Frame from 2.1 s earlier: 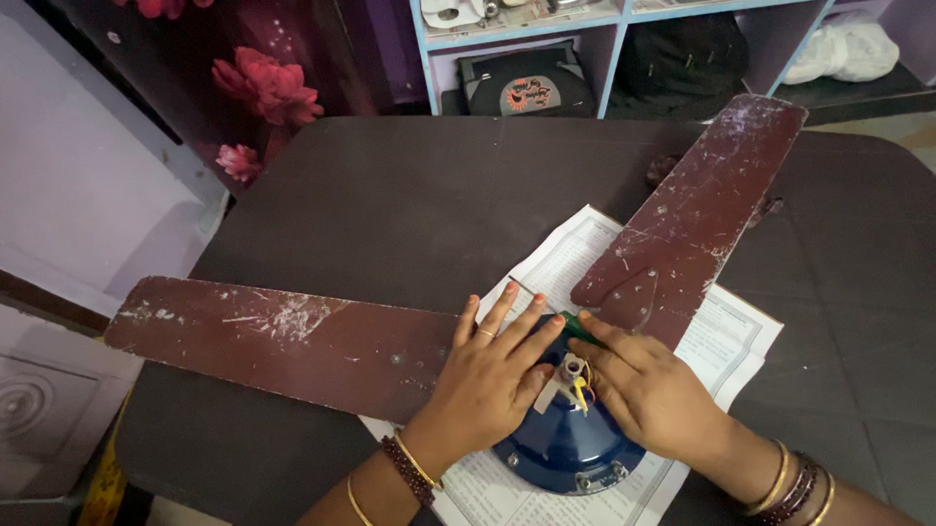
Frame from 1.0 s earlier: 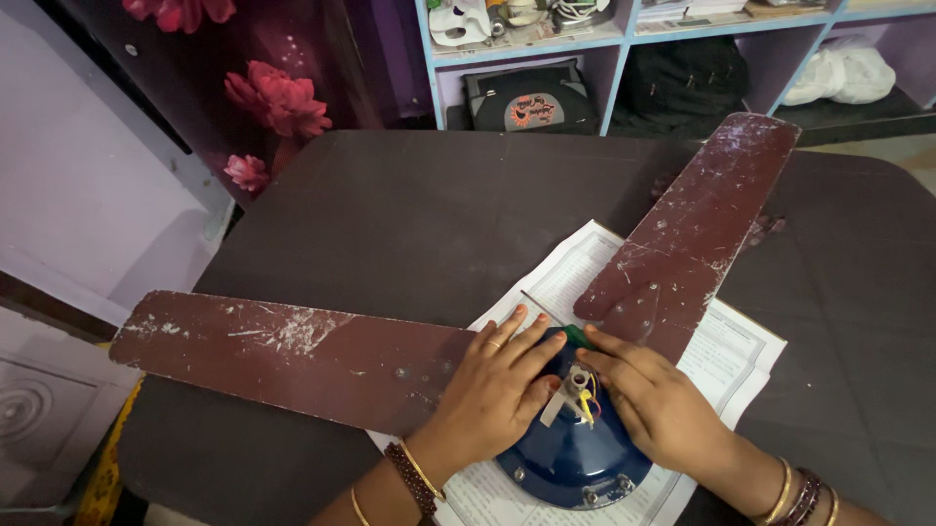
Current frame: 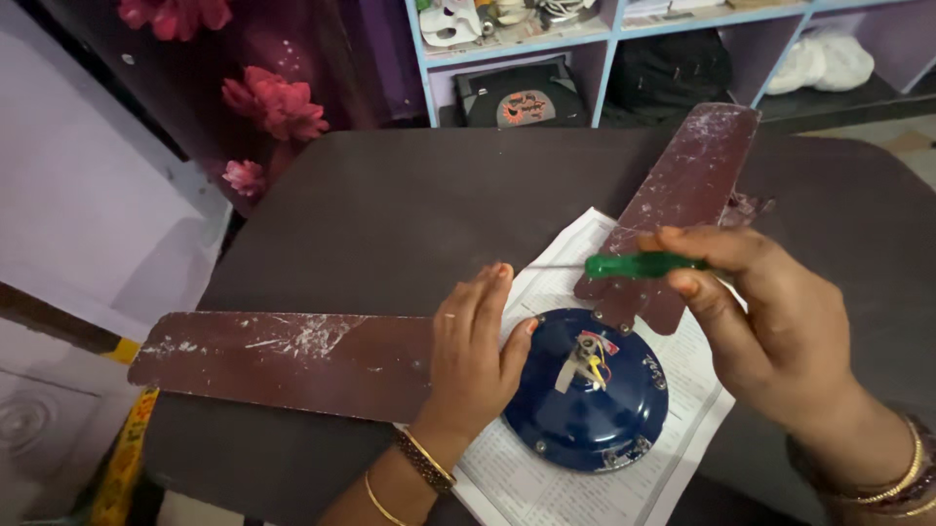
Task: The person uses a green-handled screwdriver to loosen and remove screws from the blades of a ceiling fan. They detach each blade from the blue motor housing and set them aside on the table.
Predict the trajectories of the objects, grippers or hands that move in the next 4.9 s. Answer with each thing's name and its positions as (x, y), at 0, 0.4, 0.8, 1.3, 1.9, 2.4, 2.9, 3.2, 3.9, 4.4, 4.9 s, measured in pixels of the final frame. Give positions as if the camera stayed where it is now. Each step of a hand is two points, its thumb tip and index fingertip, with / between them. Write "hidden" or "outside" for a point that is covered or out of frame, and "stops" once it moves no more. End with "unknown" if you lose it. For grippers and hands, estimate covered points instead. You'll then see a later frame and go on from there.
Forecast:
green-handled screwdriver: (614, 266) (591, 332) (572, 339) (556, 340) (552, 342) (535, 311) (534, 328) (533, 330) (531, 334) (541, 333) (544, 333)
ceiling fan with blue motor housing and maroon blades: (585, 386) (580, 391) (576, 391) (572, 400) (569, 399) (581, 396) (580, 398) (577, 395) (580, 396) (586, 394) (587, 394)
left hand: (528, 323)/(504, 273) (530, 340)/(535, 322) (492, 343)/(506, 322) (495, 335)/(513, 322) (510, 334)/(529, 322) (525, 350)/(528, 342) (531, 356)/(531, 350) (527, 361)/(534, 348) (502, 436)/(484, 344) (510, 434)/(488, 349) (513, 437)/(494, 345)
right hand: (684, 284)/(679, 246) (595, 356)/(582, 318) (571, 359)/(565, 332) (557, 356)/(552, 333) (551, 366)/(541, 338) (522, 332)/(524, 289) (546, 286)/(543, 320) (548, 277)/(539, 316) (572, 281)/(555, 313) (584, 283)/(569, 307) (576, 292)/(562, 303)

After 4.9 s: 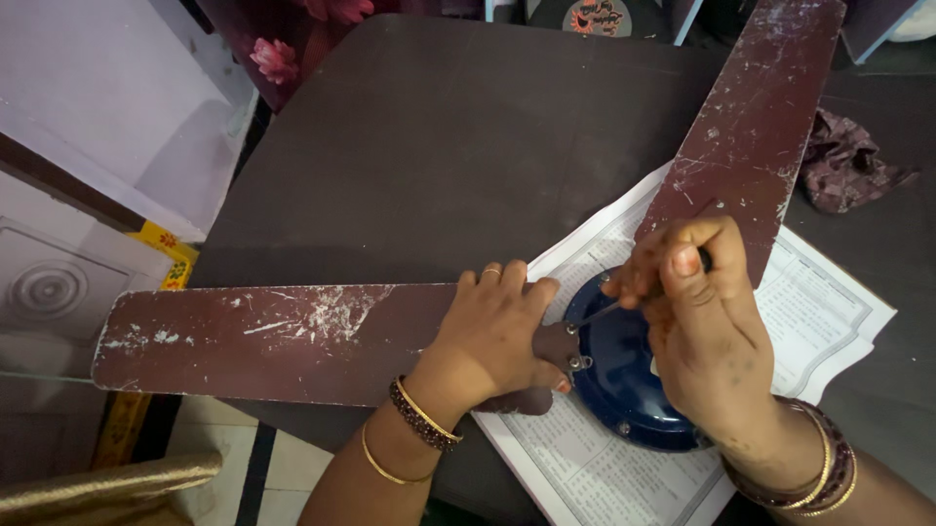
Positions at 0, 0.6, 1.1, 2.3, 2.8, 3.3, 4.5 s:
green-handled screwdriver: (632, 295) (609, 301) (614, 300) (610, 311) (805, 263) (871, 337) (863, 416)
left hand: (561, 394)/(548, 291) (554, 399)/(553, 309) (554, 393)/(556, 309) (550, 387)/(576, 300) (541, 362)/(577, 296) (549, 315)/(560, 263) (712, 481)/(719, 408)
right hand: (689, 248)/(662, 259) (685, 256)/(654, 302) (673, 251)/(659, 273) (669, 271)/(656, 322) (816, 272)/(772, 278) outside outside

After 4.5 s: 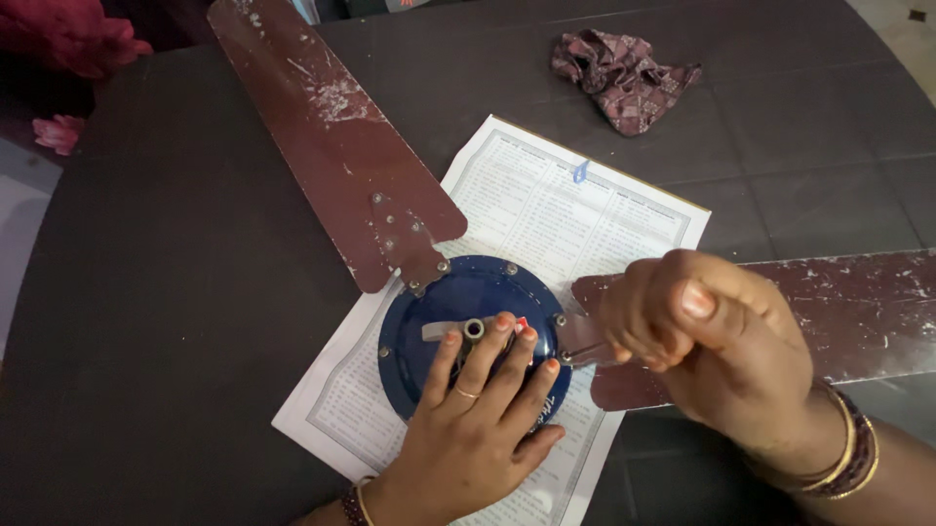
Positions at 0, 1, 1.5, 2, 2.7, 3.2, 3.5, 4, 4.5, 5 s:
green-handled screwdriver: (614, 343) (600, 350) (589, 330) (644, 327) (604, 329) (625, 326) (582, 325) (597, 318) (600, 332) (607, 346)
ceiling fan with blue motor housing and maroon blades: (475, 348) (473, 344) (467, 342) (471, 335) (470, 346) (474, 364) (482, 385) stops
left hand: (560, 437)/(549, 365) (550, 422)/(546, 356) (550, 416)/(543, 349) (549, 411)/(545, 347) (552, 421)/(542, 348) (577, 446)/(572, 373) (580, 343)/(586, 316) (607, 355)/(576, 317) (576, 340)/(575, 321) (585, 372)/(579, 333)
right hand: (700, 292)/(693, 353) (680, 310)/(641, 357) (683, 283)/(650, 343) (695, 316)/(643, 344) (640, 323)/(634, 285) (609, 342)/(621, 294) (603, 346)/(617, 307) (597, 356)/(608, 289) (630, 350)/(595, 306) (595, 392)/(589, 332)

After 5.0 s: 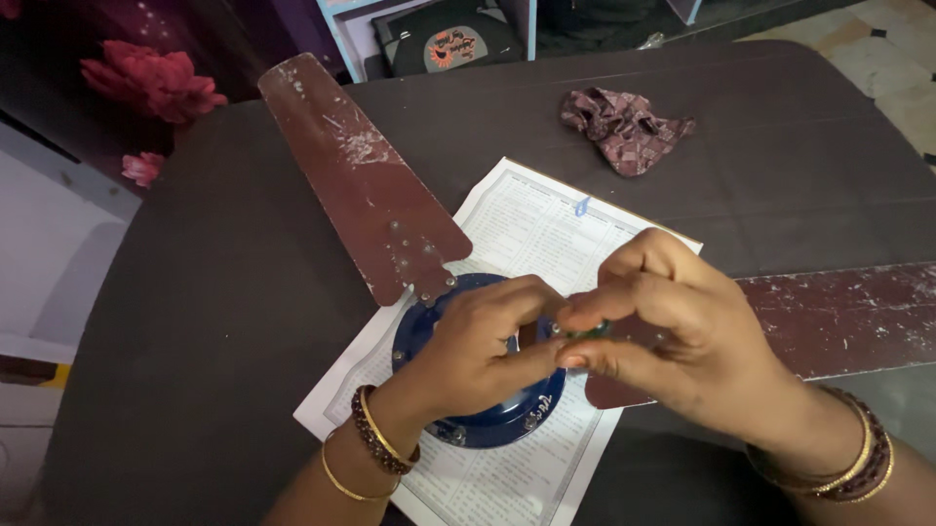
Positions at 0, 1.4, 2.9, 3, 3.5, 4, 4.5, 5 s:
green-handled screwdriver: (586, 330) (579, 327) (587, 316) (587, 318) (586, 316) (579, 312) (590, 316) (594, 298)
left hand: (569, 353)/(567, 324) (577, 359)/(572, 333) (582, 351)/(572, 321) (585, 349)/(564, 336) (590, 347)/(559, 332) (578, 338)/(561, 325) (589, 350)/(560, 343) (553, 341)/(568, 314)
right hand: (573, 365)/(568, 315) (665, 362)/(588, 343) (603, 342)/(570, 295) (622, 338)/(570, 289) (604, 343)/(562, 285) (588, 359)/(561, 284) (617, 336)/(565, 280) (634, 317)/(576, 266)

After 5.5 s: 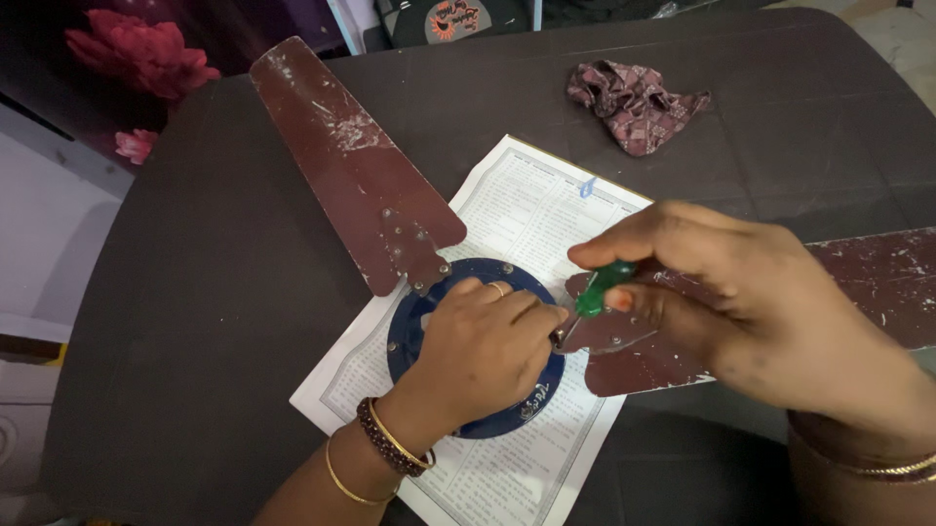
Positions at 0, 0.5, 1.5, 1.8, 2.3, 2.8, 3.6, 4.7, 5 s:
green-handled screwdriver: (592, 297) (568, 294) (479, 262) (492, 282) (503, 268) (556, 277) (579, 240) stops
left hand: (546, 336)/(559, 318) (562, 336)/(557, 287) (508, 283)/(521, 267) (525, 293)/(539, 271) (531, 287)/(546, 264) (560, 309)/(558, 271) (537, 296)/(555, 261) (529, 301)/(548, 268) (530, 299)/(550, 268)
right hand: (627, 301)/(584, 261) (610, 296)/(577, 248) (648, 207)/(639, 188) (616, 213)/(607, 202) (626, 182)/(614, 168) (565, 286)/(555, 231) (588, 238)/(580, 182) (597, 237)/(574, 184) (596, 239)/(571, 188)

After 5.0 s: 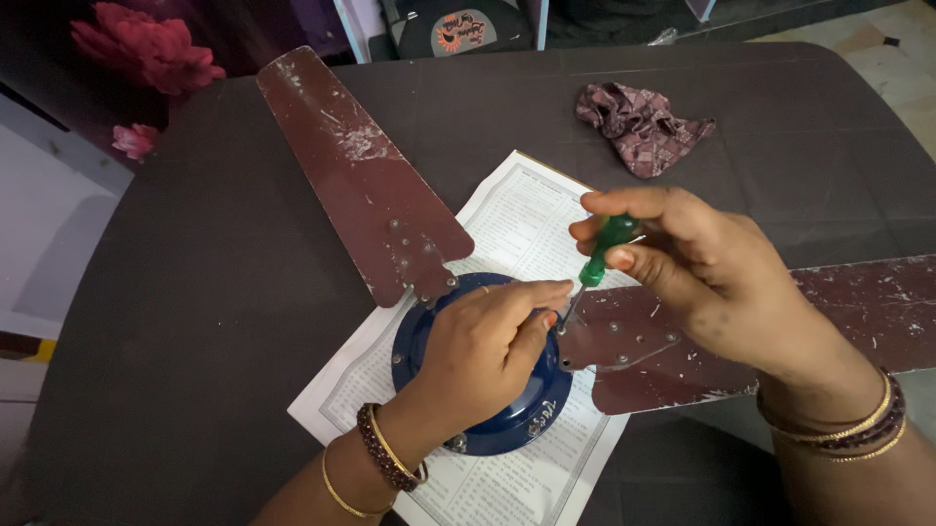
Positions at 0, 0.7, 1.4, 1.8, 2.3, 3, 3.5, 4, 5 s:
green-handled screwdriver: (597, 264) (602, 259) (584, 303) (573, 317) (595, 278) (594, 284) (604, 279) (577, 288) (582, 278)
left hand: (544, 315)/(566, 284) (546, 315)/(564, 285) (552, 320)/(560, 309) (551, 319)/(557, 305) (562, 321)/(573, 294) (554, 313)/(561, 295) (561, 316)/(570, 294) (557, 318)/(557, 295) (565, 322)/(556, 292)
right hand: (616, 259)/(593, 206) (619, 256)/(593, 205) (619, 252)/(608, 274) (643, 249)/(636, 310) (617, 231)/(597, 239) (564, 284)/(562, 222) (584, 311)/(580, 270) (599, 294)/(571, 239) (595, 285)/(566, 226)

